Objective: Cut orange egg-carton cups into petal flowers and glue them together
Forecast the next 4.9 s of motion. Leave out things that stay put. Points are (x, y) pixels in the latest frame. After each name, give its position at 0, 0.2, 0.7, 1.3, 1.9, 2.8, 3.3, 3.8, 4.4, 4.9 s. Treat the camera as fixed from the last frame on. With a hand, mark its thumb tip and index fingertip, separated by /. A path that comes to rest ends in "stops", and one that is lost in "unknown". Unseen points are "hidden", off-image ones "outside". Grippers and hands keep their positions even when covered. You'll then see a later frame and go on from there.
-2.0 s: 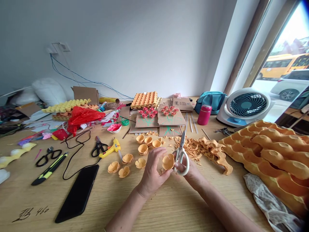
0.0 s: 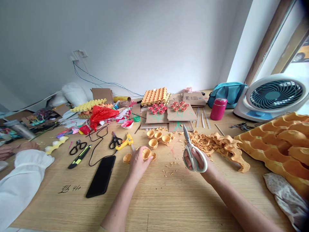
white-handled scissors: (193, 152) (191, 152) (190, 154) (189, 153) (186, 157) (195, 167) (204, 176) (208, 158) (211, 154) (211, 154)
orange egg-carton petal cup: (146, 153) (151, 155) stops
orange egg-carton petal cup: hidden hidden hidden hidden (137, 163) (138, 165) (141, 167) (144, 166) (149, 170) (153, 171)
left hand: (150, 156)/(148, 150) (154, 158)/(152, 152) (153, 159)/(152, 156) (151, 158)/(154, 160) (137, 167)/(138, 163) (138, 166)/(138, 168) (140, 167)/(141, 169) (143, 168)/(143, 170) (147, 172)/(147, 175) (151, 174)/(150, 178)
right hand: (191, 149)/(186, 156) (189, 150)/(184, 157) (188, 152)/(183, 159) (187, 152)/(182, 159) (182, 158)/(182, 165) (193, 171)/(197, 173) (203, 177)/(209, 182) (209, 160)/(215, 163) (216, 138)/(217, 140) (220, 130)/(223, 130)

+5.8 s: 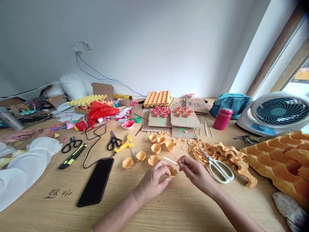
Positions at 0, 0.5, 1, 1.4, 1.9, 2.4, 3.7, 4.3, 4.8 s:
orange egg-carton petal cup: (172, 172) (166, 170) (167, 173) (167, 176) (167, 177) (165, 177) (167, 180) (166, 181) (166, 183)
thin pale stick: (185, 167) (190, 173) (192, 176) (193, 178) (174, 175) (173, 177) (196, 187) (197, 187) (198, 184)
left hand: (168, 178)/(171, 180) (164, 176)/(165, 175) (167, 181)/(168, 176) (166, 183)/(171, 169) (168, 180)/(170, 172) (167, 177)/(171, 173) (167, 181)/(172, 166) stops
right hand: (180, 164)/(179, 168) (182, 168)/(180, 172) (182, 172)/(180, 175) (182, 175)/(177, 176) (180, 175)/(179, 179) (179, 176)/(178, 179) (178, 180)/(168, 175) (177, 180)/(169, 178) (179, 181)/(171, 181)

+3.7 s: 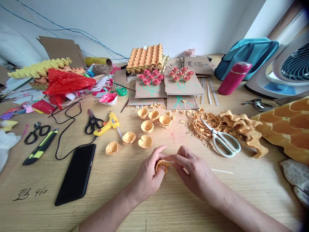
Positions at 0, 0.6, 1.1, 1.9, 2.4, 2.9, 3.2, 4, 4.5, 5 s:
thin pale stick: (198, 168) (198, 167) (199, 164) (199, 162) (198, 162) (200, 161) (197, 161) stops
left hand: (163, 165)/(168, 148) (162, 164)/(168, 149) (164, 163)/(168, 149) (161, 163)/(167, 150) (161, 162)/(167, 152) (163, 162)/(164, 165) stops
right hand: (176, 163)/(164, 159) (175, 164)/(165, 162) (177, 164)/(168, 165) (175, 162)/(169, 165) (175, 161)/(167, 161) (176, 162)/(168, 163) (176, 161)/(171, 165) (175, 162)/(166, 160) stops

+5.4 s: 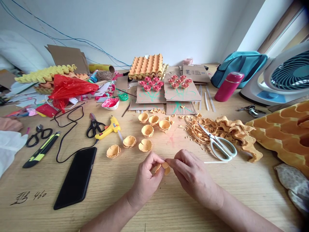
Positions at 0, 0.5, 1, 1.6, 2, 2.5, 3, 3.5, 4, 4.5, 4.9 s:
orange egg-carton petal cup: (163, 168) (163, 167) (159, 161) (163, 163) stops
thin pale stick: (195, 162) (194, 162) (194, 165) (198, 167) (199, 167) (203, 166) (203, 166) (200, 165) (200, 164) (198, 164) (196, 163)
left hand: (163, 166)/(164, 167) (162, 165)/(163, 165) (159, 162)/(164, 155) (164, 165)/(168, 157) (164, 162)/(168, 155) (166, 163)/(167, 157) (167, 164)/(168, 162) stops

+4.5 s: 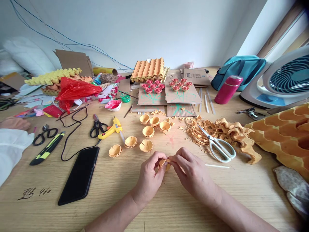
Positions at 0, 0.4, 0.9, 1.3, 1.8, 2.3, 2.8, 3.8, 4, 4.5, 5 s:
left hand: (166, 161)/(167, 164) (165, 160)/(166, 162) (164, 160)/(165, 162) (165, 161)/(165, 162) (166, 161)/(165, 161) (166, 163)/(169, 154) (166, 164)/(169, 156) (167, 159)/(166, 162) stops

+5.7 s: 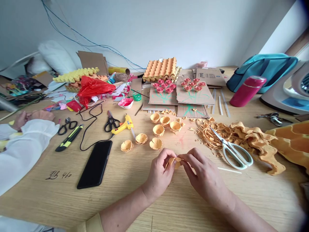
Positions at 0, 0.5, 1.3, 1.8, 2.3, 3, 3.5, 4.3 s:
left hand: (176, 158)/(175, 162) (177, 161)/(175, 162) (179, 167)/(181, 154) (174, 161)/(179, 155) (173, 161)/(178, 160) (177, 159)/(177, 161) stops

